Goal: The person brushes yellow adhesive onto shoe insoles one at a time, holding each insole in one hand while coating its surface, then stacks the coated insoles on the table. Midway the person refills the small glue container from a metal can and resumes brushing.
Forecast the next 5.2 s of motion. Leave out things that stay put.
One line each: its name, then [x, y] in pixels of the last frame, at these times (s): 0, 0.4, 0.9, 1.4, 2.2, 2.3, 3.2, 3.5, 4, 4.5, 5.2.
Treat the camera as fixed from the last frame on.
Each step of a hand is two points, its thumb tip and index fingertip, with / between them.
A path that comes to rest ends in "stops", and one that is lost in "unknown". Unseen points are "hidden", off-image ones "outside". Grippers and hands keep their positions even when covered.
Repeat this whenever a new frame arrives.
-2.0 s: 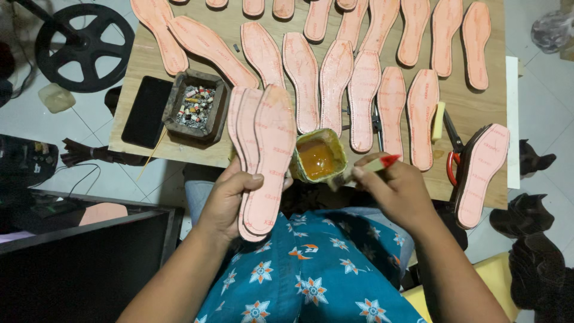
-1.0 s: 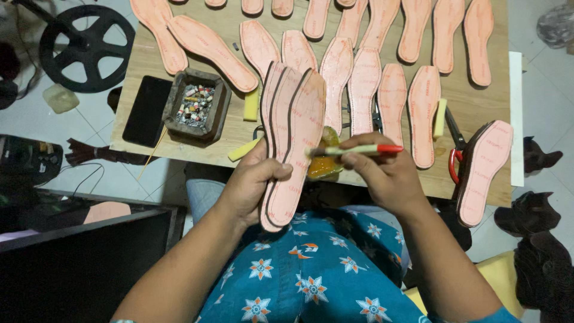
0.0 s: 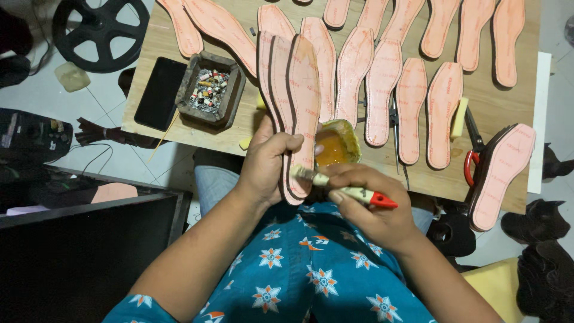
red-tipped glue brush: [346, 188] [347, 173] [357, 150] [376, 162] [353, 165] [356, 154] [341, 186] [386, 121] [406, 108] [340, 170] [397, 106]
pink shoe insole: [304, 115] [306, 122] [276, 120] [276, 131] [314, 142] [316, 146] [301, 140] [311, 156] [310, 162] [299, 133] [304, 154]
pink shoe insole: [283, 103] [289, 109] [252, 112] [254, 121] [295, 129] [298, 131] [281, 129] [293, 139] [292, 144] [280, 121] [285, 137]
pink shoe insole: [268, 97] [276, 103] [237, 106] [240, 114] [283, 124] [287, 126] [269, 124] [282, 134] [281, 139] [267, 116] [273, 131]
left hand: [296, 140]/[299, 108] [292, 133]/[304, 108] [264, 141]/[270, 106] [258, 145]/[271, 115] [291, 168]/[312, 127] [290, 175]/[312, 134] [276, 172]/[299, 126] [276, 185]/[305, 141] [274, 190]/[307, 150] [272, 163]/[292, 118] [269, 175]/[303, 135]
right hand: [339, 200]/[335, 186] [333, 183]/[333, 171] [347, 157]/[351, 145] [365, 164]/[370, 150] [337, 171]/[340, 158] [344, 159]/[346, 145] [332, 193]/[331, 183] [370, 124]/[371, 117] [396, 104]/[396, 96] [328, 175]/[328, 162] [387, 108]/[390, 97]

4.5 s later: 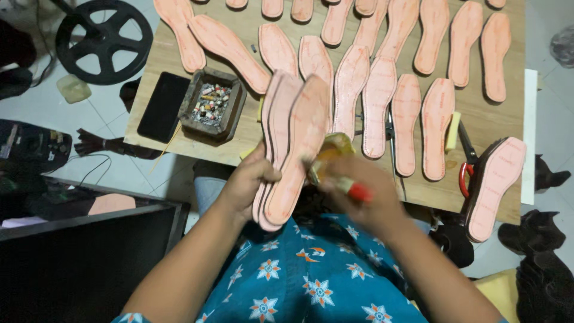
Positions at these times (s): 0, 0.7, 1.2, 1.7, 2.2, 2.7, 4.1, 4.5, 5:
red-tipped glue brush: [339, 182] [392, 122] [356, 209] [365, 172] [428, 90] [417, 13] [383, 176] [400, 168] [405, 152]
pink shoe insole: [300, 148] [304, 168] [278, 115] [315, 102] [424, 21] outside [406, 12] stops
pink shoe insole: [281, 135] [286, 150] [248, 114] [278, 124] [248, 155] [211, 159] [262, 186] [306, 191] [303, 191]
pink shoe insole: [268, 130] [274, 144] [229, 109] [253, 119] [219, 129] [185, 151] [247, 158] [302, 160] [298, 157]
left hand: [273, 176]/[292, 132] [270, 187]/[302, 148] [268, 146]/[284, 120] [306, 153]/[307, 130] [261, 161]/[266, 143] [234, 165]/[220, 145] [261, 192]/[265, 155] [304, 208]/[310, 155] [297, 205]/[307, 153]
right hand: [327, 187]/[327, 174] [383, 123]/[385, 113] [341, 211]/[339, 205] [347, 180]/[341, 169] [421, 68]/[419, 67] outside [376, 179]/[373, 166] [387, 169]/[391, 151] [393, 147]/[391, 136]

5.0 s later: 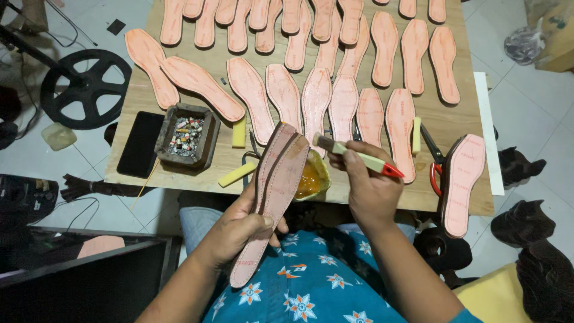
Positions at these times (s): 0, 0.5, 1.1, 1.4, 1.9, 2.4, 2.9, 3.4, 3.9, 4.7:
red-tipped glue brush: [361, 158] [345, 167] [315, 173] [347, 173] [342, 170] [341, 168] [320, 212] [307, 233] [331, 173] [345, 186]
pink shoe insole: [274, 206] [270, 207] [247, 191] [246, 186] [272, 182] [281, 175] [254, 144] [263, 158] [259, 168] [262, 178]
pink shoe insole: [265, 175] [261, 174] [228, 170] [224, 167] [251, 163] [263, 153] [225, 126] [240, 141] [234, 154] [241, 161]
left hand: [268, 221]/[274, 170] [260, 218]/[280, 173] [240, 198]/[244, 161] [235, 198]/[240, 156] [261, 203]/[273, 163] [269, 192]/[283, 156] [255, 162]/[255, 134] [258, 174]/[258, 135] [242, 180]/[252, 148] [239, 176]/[259, 156]
right hand: [349, 155]/[346, 146] [334, 175]/[331, 161] [305, 179]/[308, 169] [332, 176]/[337, 166] [329, 177]/[329, 168] [328, 177]/[325, 168] [307, 220]/[308, 209] [298, 241]/[291, 231] [315, 179]/[315, 168] [331, 192]/[330, 183]

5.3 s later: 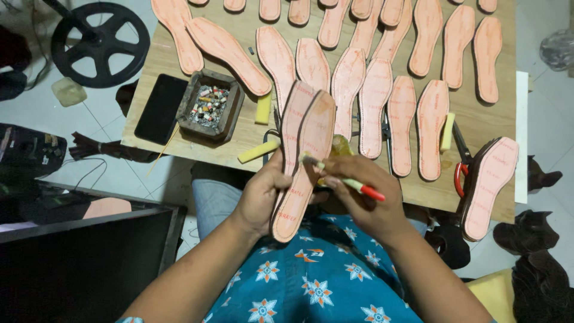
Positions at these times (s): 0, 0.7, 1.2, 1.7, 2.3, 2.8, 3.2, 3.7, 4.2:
red-tipped glue brush: [346, 179] [376, 142] [375, 149] [314, 223] [378, 145] [387, 138] [343, 203] [348, 183] [412, 114]
pink shoe insole: [306, 166] [305, 176] [303, 177] [290, 139] [294, 171] [300, 189] [291, 163] [296, 125] [385, 59]
pink shoe insole: [291, 139] [293, 150] [292, 150] [268, 118] [278, 142] [291, 157] [268, 139] [265, 137] [257, 159]
left hand: [290, 178]/[307, 137] [284, 192]/[309, 152] [279, 192]/[306, 155] [273, 154]/[282, 113] [265, 185]/[294, 144] [270, 198]/[305, 163] [266, 179]/[289, 140] [290, 154]/[292, 129] [260, 151]/[268, 133]
right hand: [330, 183]/[330, 170] [356, 146]/[355, 138] [356, 155]/[355, 146] [302, 228]/[300, 210] [366, 145]/[364, 140] [379, 137]/[378, 127] [331, 211]/[331, 205] [333, 193]/[325, 182] [403, 107]/[394, 102]

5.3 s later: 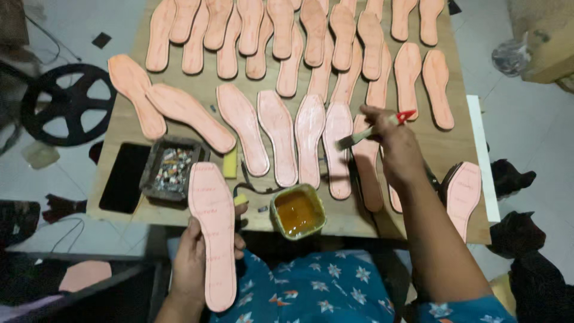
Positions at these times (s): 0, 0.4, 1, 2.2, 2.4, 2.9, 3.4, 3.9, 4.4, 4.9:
red-tipped glue brush: [375, 130] [312, 219] [366, 229] [349, 226] [326, 247] [309, 218] [342, 240] [321, 251] [313, 238] [308, 262]
pink shoe insole: [215, 235] [220, 253] [252, 273] [257, 270] [253, 266] [233, 251] [242, 244] [259, 237] [258, 219] [231, 197]
left hand: [194, 220]/[229, 207] [203, 243]/[233, 226] [250, 280]/[248, 213] [246, 279]/[261, 209] [244, 274]/[263, 204] [226, 249]/[239, 204] [234, 257]/[247, 199] [252, 248]/[268, 196] [253, 232]/[265, 177] [236, 211]/[210, 159]
right hand: [382, 119]/[365, 113] [305, 227]/[308, 216] [363, 228]/[355, 218] [333, 229]/[332, 215] [312, 254]/[310, 243] [303, 225]/[304, 214] [335, 242]/[333, 232] [307, 260]/[306, 247] [307, 249]/[304, 235] [297, 270]/[297, 259]

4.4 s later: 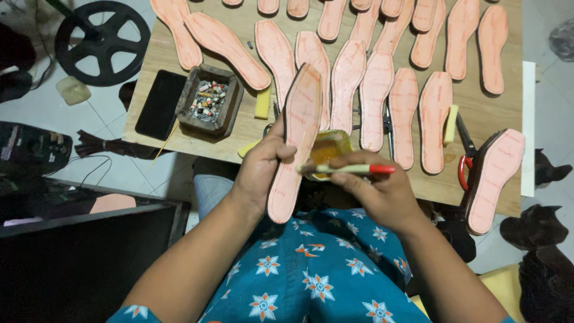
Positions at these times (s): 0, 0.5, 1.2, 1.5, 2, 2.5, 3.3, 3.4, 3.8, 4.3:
red-tipped glue brush: [348, 169] [338, 193] [330, 201] [337, 159] [337, 159] [373, 164] [372, 142] [350, 170] [369, 152] [318, 218]
pink shoe insole: [296, 142] [271, 116] [295, 143] [299, 161] [272, 164] [292, 168] [296, 176] [293, 174] [296, 177] [289, 146]
left hand: [292, 151]/[307, 102] [276, 130]/[254, 76] [281, 139]/[287, 104] [276, 145]/[302, 120] [252, 155]/[270, 121] [265, 148]/[292, 124] [280, 188]/[303, 133] [279, 187]/[298, 131] [279, 190]/[307, 138] [275, 154]/[288, 104]
right hand: [340, 178]/[338, 166] [327, 199]/[328, 190] [318, 207]/[315, 196] [327, 165]/[326, 152] [329, 161]/[334, 154] [364, 169]/[363, 161] [357, 144]/[362, 135] [336, 172]/[341, 163] [352, 153]/[355, 144] [305, 221]/[307, 209]

